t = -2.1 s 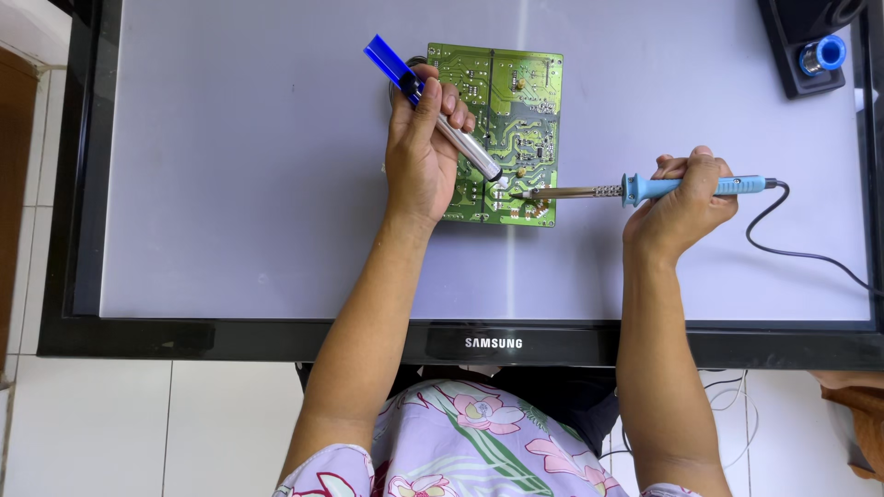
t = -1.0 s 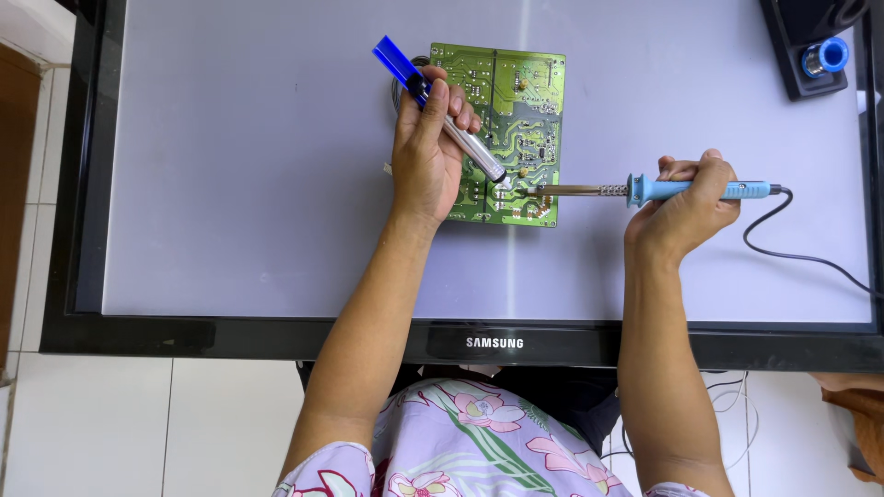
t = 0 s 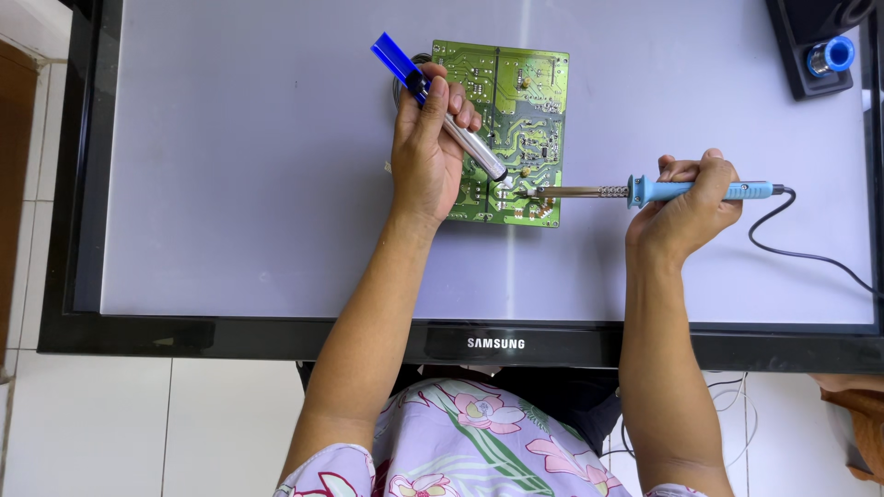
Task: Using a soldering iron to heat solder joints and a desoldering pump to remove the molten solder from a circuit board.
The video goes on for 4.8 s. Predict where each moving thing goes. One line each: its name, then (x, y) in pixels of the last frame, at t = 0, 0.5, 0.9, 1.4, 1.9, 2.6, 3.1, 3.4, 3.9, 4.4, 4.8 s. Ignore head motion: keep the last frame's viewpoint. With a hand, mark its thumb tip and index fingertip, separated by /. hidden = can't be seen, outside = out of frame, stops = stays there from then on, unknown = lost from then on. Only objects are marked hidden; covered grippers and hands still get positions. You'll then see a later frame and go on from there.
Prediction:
blue and silver desoldering pump: (442, 115) (442, 115) (443, 115) (443, 115) (446, 116) (446, 117) (446, 116) (449, 117) (449, 118) (458, 117) (398, 134)
light blue soldering iron: (648, 192) (648, 193) (648, 193) (648, 193) (648, 193) (648, 194) (647, 193) (648, 194) (653, 194) (669, 192) (648, 198)
left hand: (439, 85)/(442, 77) (440, 84)/(443, 77) (440, 86)/(443, 79) (443, 86)/(445, 78) (446, 88)/(446, 81) (448, 88)/(448, 81) (447, 87)/(449, 81) (450, 88)/(452, 82) (449, 89)/(451, 81) (460, 91)/(462, 83) (309, 89)/(375, 145)
right hand: (712, 158)/(694, 186) (711, 158)/(695, 183) (710, 158)/(693, 185) (710, 156)/(694, 188) (706, 156)/(696, 195) (706, 157)/(696, 196) (704, 158)/(698, 198) (705, 159)/(699, 201) (714, 158)/(699, 192) (740, 165)/(716, 194) (727, 161)/(686, 196)

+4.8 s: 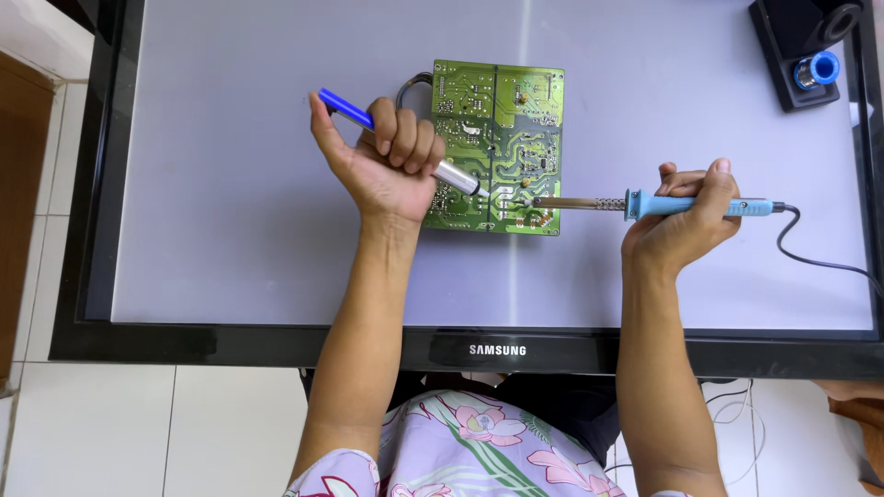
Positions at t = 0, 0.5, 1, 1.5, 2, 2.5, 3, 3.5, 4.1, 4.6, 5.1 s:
blue and silver desoldering pump: (402, 144) (417, 126) (423, 128) (425, 128) (427, 128) stops
left hand: (316, 100)/(379, 154) (377, 90)/(402, 100) (384, 90)/(408, 102) (388, 92)/(412, 103) (393, 91)/(414, 103) stops
right hand: (722, 168)/(683, 203) (718, 169)/(676, 202) (714, 169)/(676, 201) (709, 171)/(678, 205) (699, 173)/(685, 211) (692, 176)/(692, 218) (696, 159)/(685, 201) (692, 152)/(688, 181) (693, 155)/(689, 184) (696, 159)/(686, 196) (695, 160)/(684, 199)

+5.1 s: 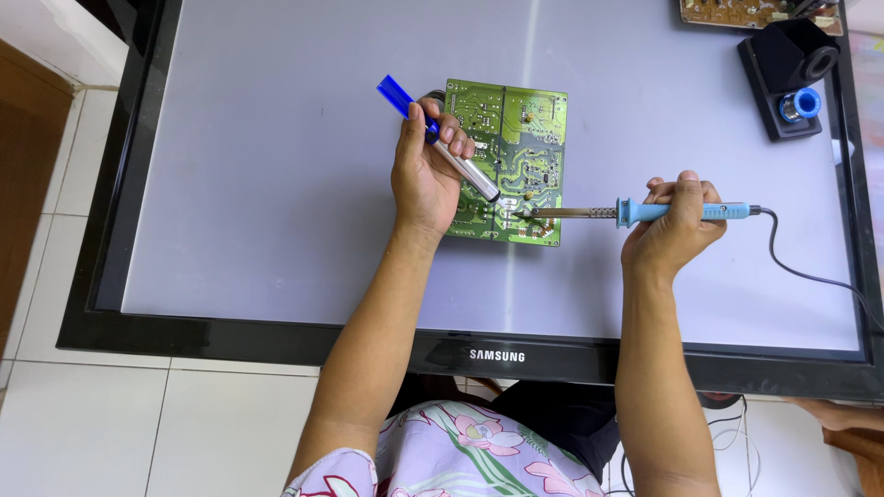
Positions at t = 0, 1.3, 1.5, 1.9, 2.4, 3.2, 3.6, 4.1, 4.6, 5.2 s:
blue and silver desoldering pump: (443, 144) (445, 144) (445, 144) (449, 141) (455, 139) (455, 139) (454, 139) (455, 141) (456, 140) (464, 142)
light blue soldering iron: (634, 213) (633, 212) (633, 212) (634, 212) (634, 213) (635, 214) (634, 215) (634, 215) (634, 216) (655, 216)
left hand: (412, 106)/(434, 118) (416, 107)/(438, 117) (416, 106)/(438, 117) (444, 111)/(444, 114) (458, 117)/(456, 109) (457, 116)/(457, 110) (458, 116)/(456, 111) (458, 117)/(456, 111) (459, 117)/(459, 111) (470, 119)/(469, 115)
right hand: (688, 178)/(678, 214) (685, 184)/(677, 209) (686, 182)/(675, 208) (687, 181)/(676, 211) (687, 183)/(677, 213) (690, 184)/(682, 220) (688, 185)/(684, 220) (688, 186)/(684, 221) (688, 186)/(683, 221) (709, 194)/(699, 220)

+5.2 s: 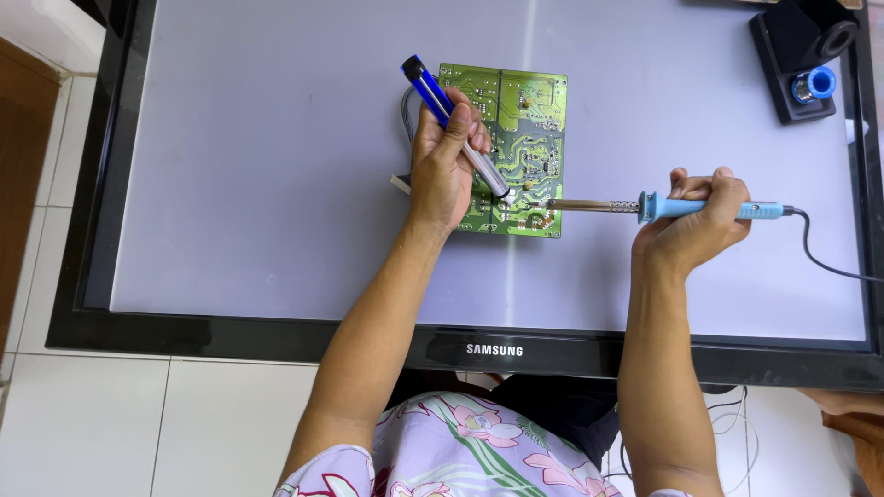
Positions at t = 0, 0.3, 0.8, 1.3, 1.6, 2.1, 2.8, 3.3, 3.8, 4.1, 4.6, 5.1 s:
blue and silver desoldering pump: (459, 131) (449, 133) (417, 129) (435, 134) (437, 135) (440, 135) (433, 137) stops
light blue soldering iron: (659, 207) (642, 205) (629, 202) (627, 201) (627, 201) (628, 201) (627, 178) (621, 174) stops
left hand: (465, 107)/(464, 102) (434, 98)/(442, 106) (395, 104)/(403, 109) (410, 101)/(425, 112) (416, 102)/(428, 116) (421, 103)/(431, 115) (410, 103)/(423, 115) stops
right hand: (715, 183)/(705, 211) (704, 175)/(685, 203) (689, 168)/(675, 189) (684, 168)/(673, 190) (683, 168)/(673, 188) (683, 170)/(672, 203) (679, 134)/(667, 155) (668, 126)/(660, 144) (677, 122)/(664, 153) (684, 110)/(653, 158) (684, 115)/(652, 164) (683, 119)/(650, 163)

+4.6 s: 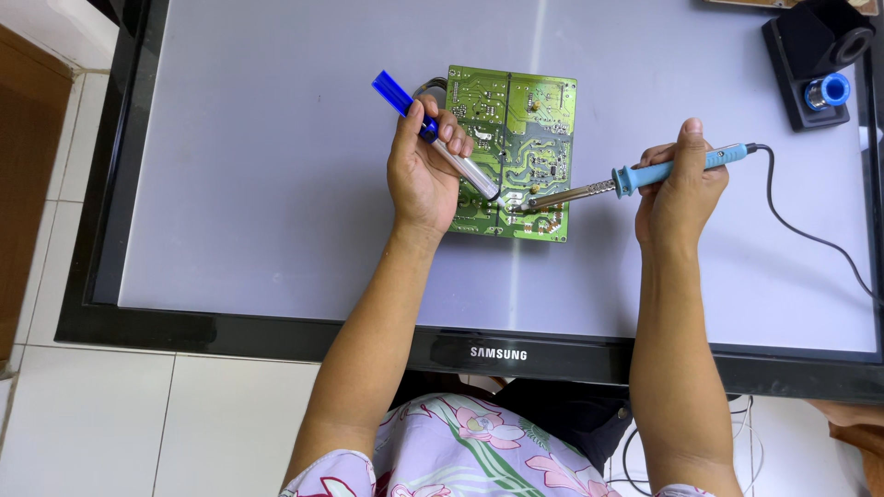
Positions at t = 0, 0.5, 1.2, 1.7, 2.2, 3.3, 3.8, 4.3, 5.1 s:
blue and silver desoldering pump: (441, 139) (441, 139) (442, 140) (447, 137) (449, 134) (450, 135) (450, 136) (455, 138) (393, 147)
light blue soldering iron: (630, 181) (628, 181) (628, 181) (629, 183) (629, 184) (630, 186) (631, 187) (663, 188) (621, 186)
left hand: (419, 107)/(431, 117) (419, 106)/(431, 116) (416, 105)/(434, 113) (440, 104)/(442, 105) (453, 109)/(451, 103) (452, 108)/(450, 104) (452, 109)/(450, 105) (462, 115)/(460, 108) (318, 107)/(370, 147)
right hand: (695, 121)/(661, 169) (694, 125)/(659, 169) (687, 130)/(658, 165) (685, 134)/(663, 165) (678, 149)/(668, 175) (681, 150)/(672, 172) (684, 146)/(675, 167) (724, 151)/(706, 182) (687, 133)/(655, 170)

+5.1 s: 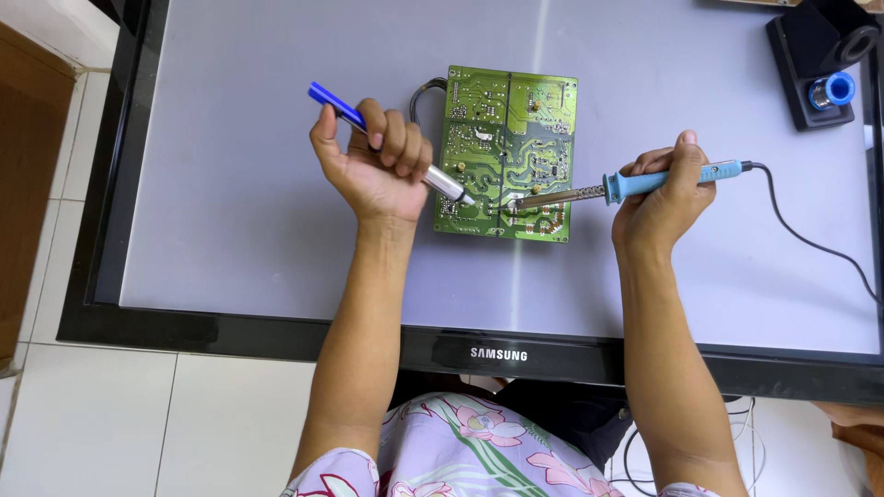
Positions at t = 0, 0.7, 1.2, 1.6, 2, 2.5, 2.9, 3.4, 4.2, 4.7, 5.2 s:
blue and silver desoldering pump: (394, 146) (449, 139) (454, 141) (455, 142) (451, 149) (451, 139) (450, 137) (450, 135) (439, 130) (444, 124) (445, 141)
light blue soldering iron: (623, 186) (643, 191) stops
left hand: (318, 107)/(370, 147) (435, 107)/(441, 115) (438, 106)/(448, 119) (411, 104)/(449, 124) (433, 108)/(441, 136) (447, 107)/(447, 110) (447, 107)/(445, 104) (452, 106)/(446, 103) (451, 106)/(445, 102) (436, 106)/(462, 102) (447, 110)/(454, 139)
right hand: (689, 133)/(657, 170) (701, 138)/(679, 179) (696, 139)/(672, 176) (693, 142)/(682, 171) (692, 145)/(682, 161) (693, 143)/(683, 171) (693, 142)/(684, 165) (693, 143)/(681, 163) (694, 140)/(682, 160) (695, 140)/(683, 162) (698, 137)/(678, 166)

